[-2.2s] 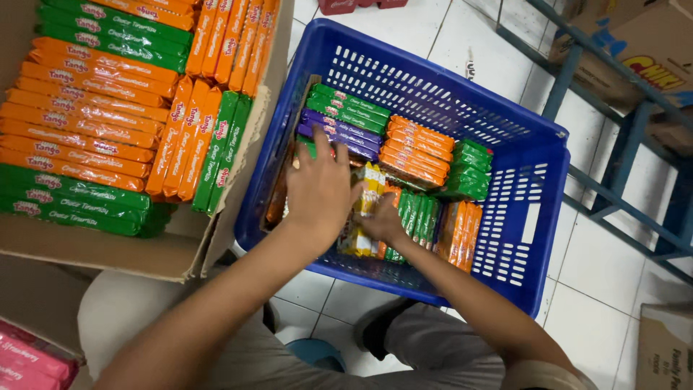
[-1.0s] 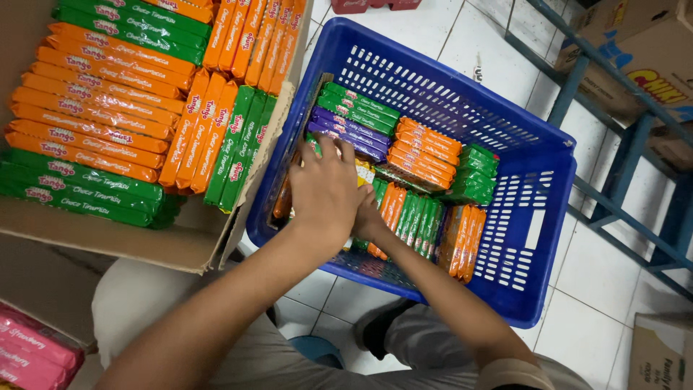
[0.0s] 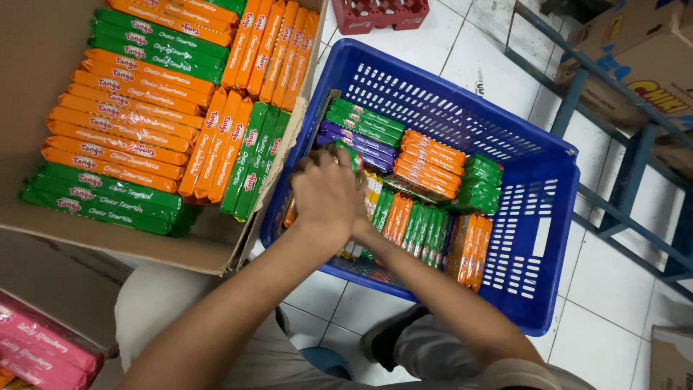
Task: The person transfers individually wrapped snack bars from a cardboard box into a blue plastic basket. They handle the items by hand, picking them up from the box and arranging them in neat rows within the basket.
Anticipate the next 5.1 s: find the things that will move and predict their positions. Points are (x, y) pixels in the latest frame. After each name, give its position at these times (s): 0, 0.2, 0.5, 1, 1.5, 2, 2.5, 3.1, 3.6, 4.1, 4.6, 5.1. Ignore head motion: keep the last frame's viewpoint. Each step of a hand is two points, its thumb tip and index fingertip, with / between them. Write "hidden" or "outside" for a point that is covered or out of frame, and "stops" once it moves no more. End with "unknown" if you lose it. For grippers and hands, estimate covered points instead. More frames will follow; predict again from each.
bunch of green wafer packs: (344, 163) (365, 184) (402, 182) (416, 188) (399, 219) (382, 220) (378, 226) (378, 243) stops
bunch of orange wafer packs: (215, 145) (215, 145) (215, 145) (215, 145) (215, 145) (215, 145) (215, 145) (215, 145) (220, 145) (225, 146) (222, 147) (220, 161)
left hand: (365, 195)/(333, 160) (373, 199)/(337, 160) (413, 192)/(375, 166) (413, 235)/(396, 174) (390, 231)/(363, 175) (383, 233)/(346, 169) (222, 114)/(194, 101) (230, 179)/(204, 143) (229, 138)/(210, 136) (241, 153)/(213, 131) (233, 136)/(201, 116) (257, 135)/(217, 141)
right hand: (331, 211)/(366, 177) (361, 214)/(385, 175) (412, 221)/(412, 195) (407, 192)/(413, 188) (390, 220)/(421, 214) (373, 222)/(410, 214) (374, 226)/(405, 215) (378, 218)/(407, 205) (383, 215)/(416, 197) stops

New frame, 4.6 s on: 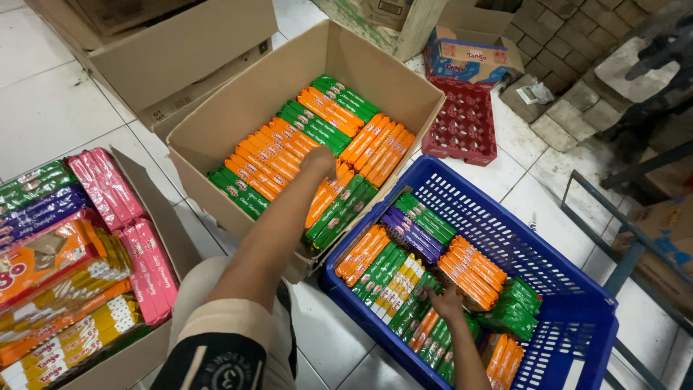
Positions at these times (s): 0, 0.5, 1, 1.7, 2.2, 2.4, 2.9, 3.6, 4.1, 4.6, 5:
bunch of orange wafer packs: (329, 193) (328, 199) (329, 200) (344, 139) (440, 242) (452, 262) (492, 300) (467, 298) (474, 287) (478, 305) (449, 326)
left hand: (340, 187)/(325, 170) (358, 191)/(333, 186) (362, 193)/(334, 182) (362, 153)/(325, 123) (442, 184)/(444, 191) (446, 213)/(465, 234) (485, 285)/(466, 262) (431, 304)/(467, 270) (439, 300)/(459, 275) (436, 331)/(454, 289) (425, 313)/(427, 271)
right hand: (426, 290)/(456, 290) (428, 290)/(456, 291) (429, 290)/(455, 289) (434, 286)/(452, 289) (489, 288)/(475, 272) (517, 307)/(483, 273) (485, 317)/(518, 307) (473, 331)/(484, 297) (487, 315)/(532, 314) (478, 306)/(497, 313) (442, 329)/(475, 325)

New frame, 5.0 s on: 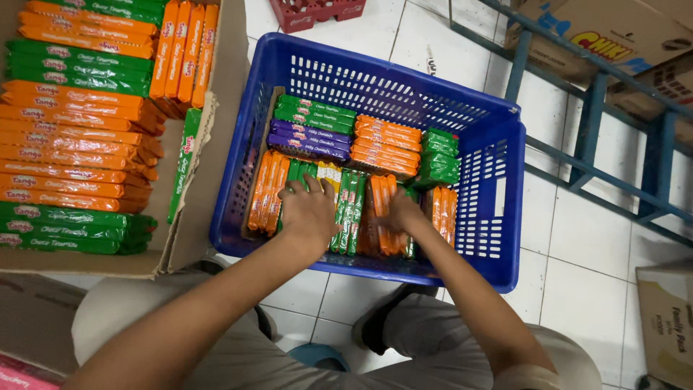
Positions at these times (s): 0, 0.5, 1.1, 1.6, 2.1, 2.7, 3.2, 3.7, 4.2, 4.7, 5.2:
bunch of orange wafer packs: (382, 213) (372, 216) (370, 216) (369, 227) stops
bunch of green wafer packs: (185, 160) (185, 160) (185, 160) (185, 160) (185, 160) (192, 182) (170, 182) outside (338, 188) (370, 191) (404, 172)
left hand: (340, 236)/(322, 190) (335, 230)/(313, 183) (228, 125)/(189, 80) (77, 110)/(28, 90) (192, 101)/(180, 77) (184, 140)/(169, 112) (199, 141)/(166, 108) outside (289, 127)/(324, 135) (345, 147)/(335, 151) (352, 139)/(371, 158)
right hand: (372, 228)/(401, 204) (358, 227)/(394, 205) (372, 217)/(386, 199) (372, 222)/(381, 200) (379, 188)/(394, 189) (376, 198)/(391, 198) (382, 201)/(387, 198) (387, 180)/(398, 176) (409, 151)/(412, 151) (374, 211)/(388, 166) (418, 195)/(409, 177)

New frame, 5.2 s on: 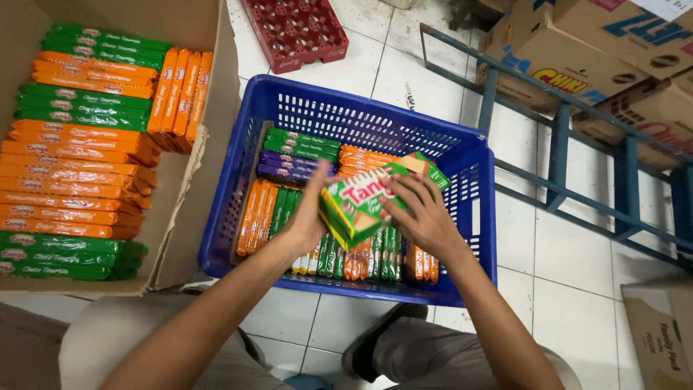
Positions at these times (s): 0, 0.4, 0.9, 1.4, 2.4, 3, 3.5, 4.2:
bunch of green wafer packs: (374, 199) (398, 210) (386, 207) (397, 216) (383, 249) stops
bunch of orange wafer packs: (422, 260) (422, 260) (422, 260) (422, 260) (422, 260) (421, 245) (410, 246) (404, 248)
left hand: (325, 171)/(347, 187) (380, 222)/(371, 209) (376, 252)/(364, 203) (383, 285)/(382, 242) (374, 303)/(348, 277) stops
right hand: (388, 219)/(378, 204) (410, 220)/(450, 189) (405, 211)/(387, 210) (395, 214)/(409, 214) (372, 244)/(394, 243) (411, 240)/(442, 234) (397, 253)/(431, 236) (391, 250)/(413, 244)

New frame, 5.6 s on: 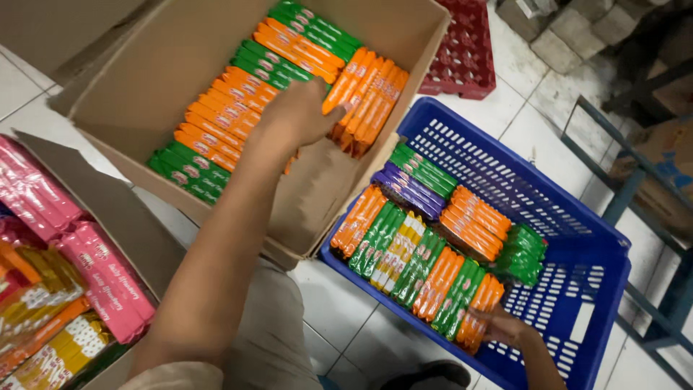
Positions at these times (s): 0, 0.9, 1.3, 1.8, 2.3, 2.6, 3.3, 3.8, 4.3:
bunch of orange wafer packs: (363, 95) (363, 95) (363, 95) (363, 95) (363, 95) (363, 95) (363, 95) (363, 95) (383, 93)
left hand: (349, 112)/(320, 110) (359, 129)/(350, 106) (353, 134)/(350, 105) (344, 118)/(342, 83) (366, 109)/(342, 88) (377, 109)/(343, 89) (370, 108)/(345, 82) (376, 104)/(347, 82) (380, 110)/(348, 84)
right hand: (473, 318)/(482, 303) (507, 283)/(501, 302) (501, 284)/(494, 298) (495, 286)/(497, 296) (493, 287)/(496, 293) (493, 287)/(496, 293) (488, 292)/(489, 297) stops

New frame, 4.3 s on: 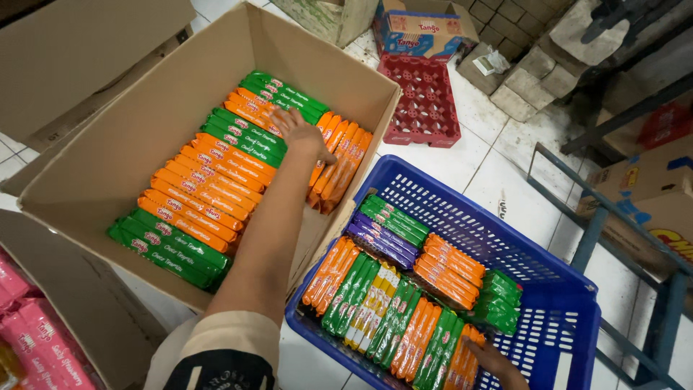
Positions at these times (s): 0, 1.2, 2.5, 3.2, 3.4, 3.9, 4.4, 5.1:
bunch of orange wafer packs: (336, 157) (489, 288) (508, 330) (482, 320) (475, 342) (523, 360) (507, 378) (493, 378)
left hand: (338, 169)/(309, 146) (420, 251)/(452, 251) (468, 372)/(490, 302) (425, 332)/(453, 289) (425, 346)/(462, 313) (436, 326)/(458, 283) (428, 337)/(443, 298) (418, 342)/(430, 299)
right hand: (465, 341)/(465, 344) (495, 324)/(505, 328) (501, 329)/(500, 313) (549, 348)/(529, 333) (456, 374)/(493, 318) (504, 376)/(540, 369) (495, 382)/(538, 376) (485, 385)/(505, 370)

